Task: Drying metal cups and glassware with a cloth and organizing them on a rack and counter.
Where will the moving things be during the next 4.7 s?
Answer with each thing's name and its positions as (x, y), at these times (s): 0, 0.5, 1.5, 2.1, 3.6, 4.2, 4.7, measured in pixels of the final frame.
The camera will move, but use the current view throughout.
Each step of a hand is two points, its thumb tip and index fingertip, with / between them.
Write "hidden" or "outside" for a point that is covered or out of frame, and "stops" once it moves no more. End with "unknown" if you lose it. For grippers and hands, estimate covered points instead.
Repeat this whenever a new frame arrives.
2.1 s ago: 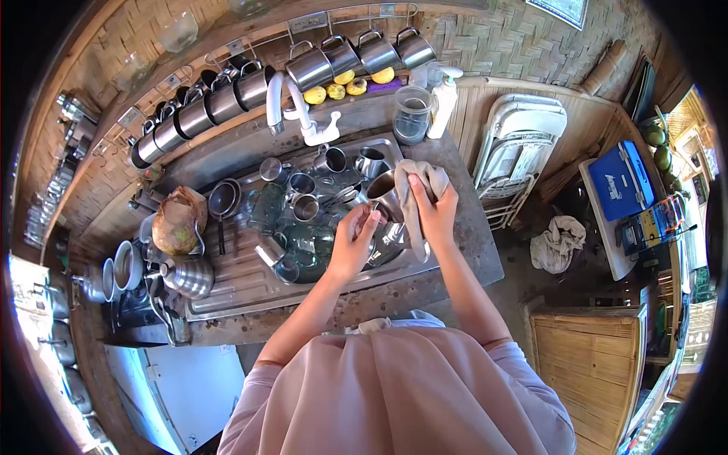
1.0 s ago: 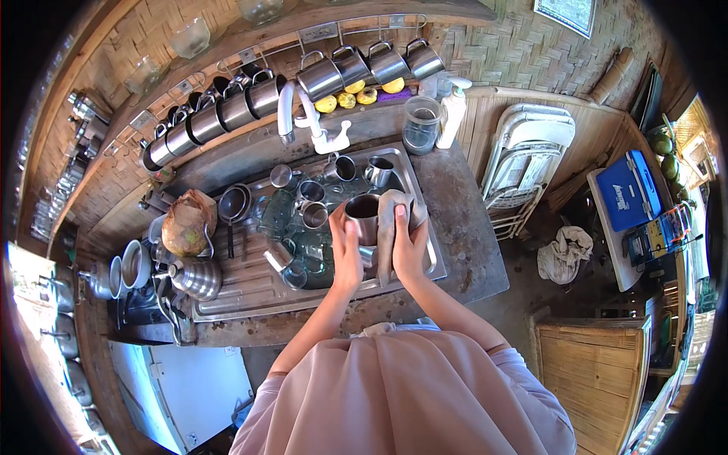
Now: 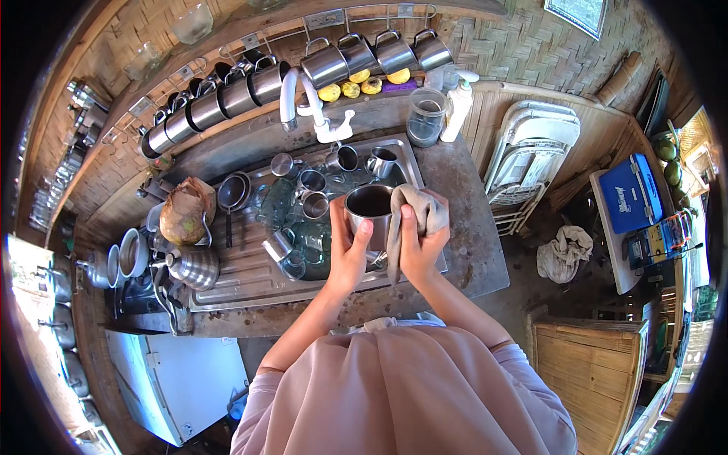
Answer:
grey drying cloth: (412, 216) (418, 192) (459, 228) stops
stainless steel mug: (370, 214) (395, 227) (391, 215) (263, 211) (123, 160) (134, 153) (141, 149)
left hand: (366, 219)/(357, 198) (377, 224)/(377, 197) (409, 236)/(393, 198) (283, 230)/(260, 199) (141, 161)/(137, 151) (154, 153)/(147, 147) (164, 145)/(156, 137)
right hand: (404, 208)/(411, 195) (409, 186)/(418, 183) (402, 227)/(424, 191) (290, 224)/(296, 179) (153, 164)/(158, 163) (165, 155)/(171, 156) (173, 137)/(157, 120)

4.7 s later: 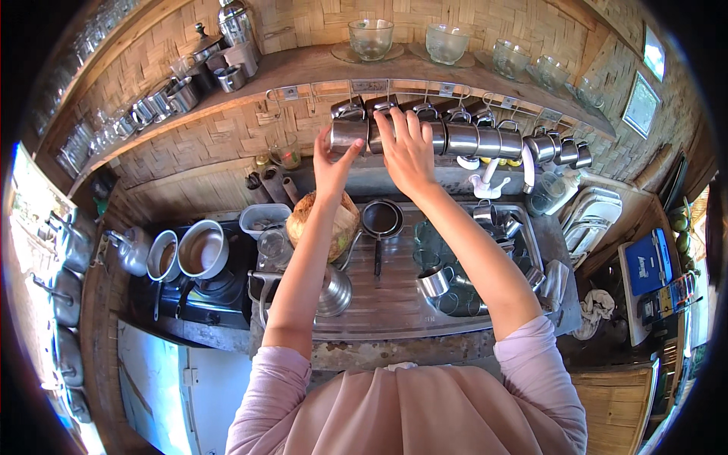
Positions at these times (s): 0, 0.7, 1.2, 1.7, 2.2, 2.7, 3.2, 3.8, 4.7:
grey drying cloth: (554, 284) (554, 284) (554, 284) (554, 284) (554, 284) (554, 284) (554, 284) (555, 288) (561, 260)
stainless steel mug: (511, 225) (511, 225) (511, 225) (511, 225) (510, 221) (534, 228) (531, 266) (524, 257) (540, 261)
left hand: (358, 142)/(331, 128) (360, 163)/(345, 157) (434, 216)/(437, 221) (469, 258)/(471, 258) (472, 265)/(472, 267) (508, 246)/(508, 248) (535, 268)/(529, 253) (514, 255)/(512, 257) (539, 270)/(534, 264)
right hand: (388, 141)/(381, 112) (395, 164)/(402, 129) (494, 242)/(507, 229) (515, 237)/(521, 225) (516, 225)/(515, 222) (546, 240)/(545, 240) (546, 265)/(541, 259) (559, 273)/(570, 263) (551, 260)/(563, 245)

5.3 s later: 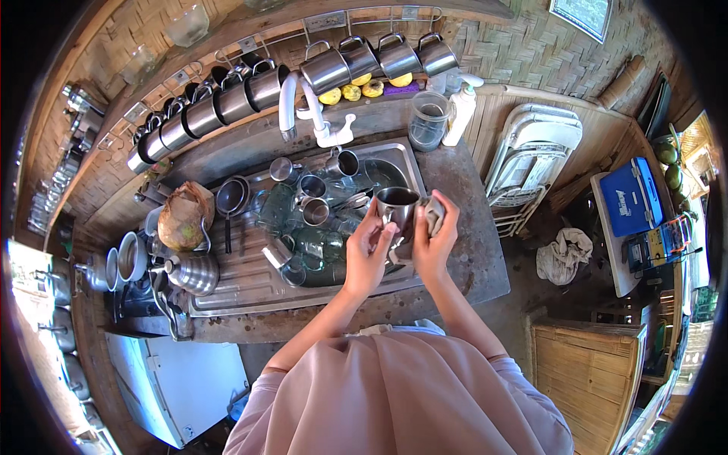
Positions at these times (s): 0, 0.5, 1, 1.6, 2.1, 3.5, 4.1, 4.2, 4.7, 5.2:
grey drying cloth: (431, 216) (429, 215) (449, 208) (448, 214) (409, 235) (427, 219) (439, 226) (444, 228) (453, 245) (457, 244)
stainless steel mug: (397, 210) (396, 212) (413, 220) (407, 223) (391, 222) (385, 230) (404, 242) (409, 243) (407, 230) (429, 237)
left hand: (391, 227)/(392, 230) (394, 235)/(392, 245) (406, 243)/(404, 248) (400, 242)/(397, 253) (390, 242)/(392, 250) (380, 230)/(380, 216) (417, 250)/(409, 228) (421, 250)/(411, 228) (421, 230)/(400, 213) (439, 244)/(422, 220)
right hand: (423, 211)/(437, 195) (424, 212)/(436, 193) (438, 202)/(448, 188) (441, 205)/(451, 195) (402, 236)/(405, 215) (419, 208)/(427, 195) (430, 216)/(438, 204) (434, 220)/(442, 208) (463, 213)/(470, 205) (458, 228)/(477, 216)

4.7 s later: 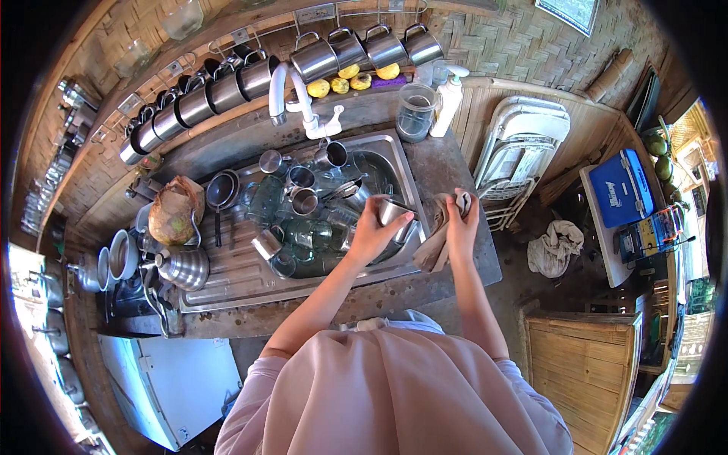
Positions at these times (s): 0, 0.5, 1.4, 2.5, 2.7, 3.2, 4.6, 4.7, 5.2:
grey drying cloth: (441, 231) (445, 232) (458, 230) stops
stainless steel mug: (395, 217) (418, 224) (297, 211) (102, 175) (104, 168) (120, 159) stops
left hand: (409, 216)/(388, 201) (427, 231)/(409, 208) (303, 220)/(288, 196) (110, 185)/(105, 175) (109, 174)/(106, 165) (124, 171)/(123, 164) (264, 202)/(272, 198) (268, 206)/(276, 203) (275, 234)/(278, 229)
right hand: (450, 199)/(457, 191) (445, 217)/(465, 205) (328, 226)/(333, 187) (123, 174)/(131, 174) (119, 166)/(127, 168) (134, 167)/(138, 165) (335, 183)/(332, 177) (337, 182)/(334, 174) (335, 167)/(338, 162)

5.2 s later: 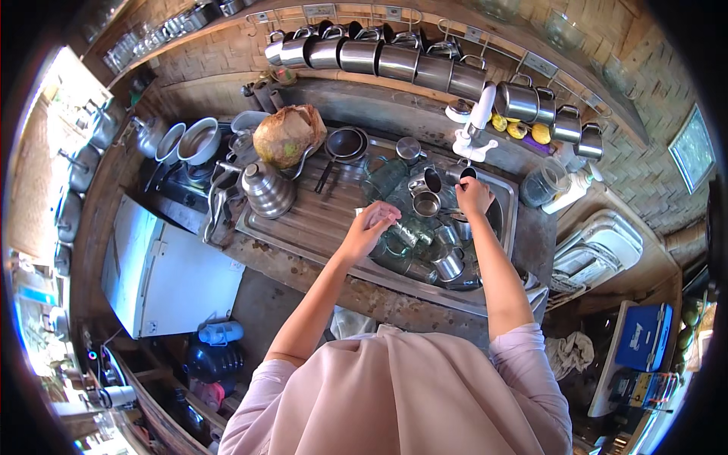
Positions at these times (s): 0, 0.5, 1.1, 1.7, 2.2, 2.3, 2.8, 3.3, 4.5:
grey drying cloth: (533, 292) (533, 292) (533, 292) (533, 292) (520, 303) (528, 306) (499, 260) (499, 254) (498, 266)
stainless steel mug: (461, 176) (469, 178) (457, 239) (463, 244) (466, 248) (468, 249) (480, 260) (476, 243) (491, 251)
left hand: (393, 217)/(397, 214) (417, 222)/(421, 218) (443, 220)/(440, 216) (456, 238)/(453, 245) (459, 242)/(456, 249) (458, 241)/(456, 248) (483, 254)/(477, 259) (472, 249)/(466, 255) (480, 247)/(470, 256)
right hand: (457, 187)/(461, 184) (479, 195)/(482, 192) (477, 243)/(474, 239) (501, 277)/(519, 272) (528, 295)/(543, 283) (536, 298)/(548, 287) (506, 269)/(512, 248) (500, 241)/(506, 237) (513, 238)/(508, 233)

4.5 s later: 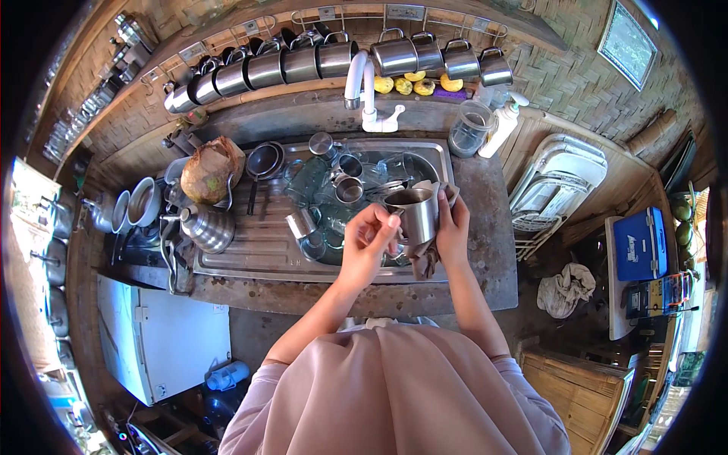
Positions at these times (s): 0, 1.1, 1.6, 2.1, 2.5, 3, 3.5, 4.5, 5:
grey drying cloth: (433, 227) (421, 227) (483, 233) (469, 235) (479, 238) stops
stainless steel mug: (412, 215) (391, 237) (433, 225) (443, 234) (418, 218) (311, 185) (175, 166) (171, 100) (178, 102)
left hand: (393, 215)/(387, 227) (378, 214)/(395, 199) (425, 214)/(420, 206) (445, 236)/(428, 207) (422, 226)/(405, 185) (309, 209)/(289, 174) (186, 182)/(172, 169) (172, 110)/(170, 99) (174, 118)/(176, 114)
right hand: (439, 194)/(434, 191) (415, 219)/(415, 214) (494, 213)/(495, 208) (470, 219)/(482, 208) (428, 235)/(441, 198) (327, 204)/(343, 162) (194, 177)/(198, 170) (176, 109)/(180, 116) (186, 122)/(196, 117)

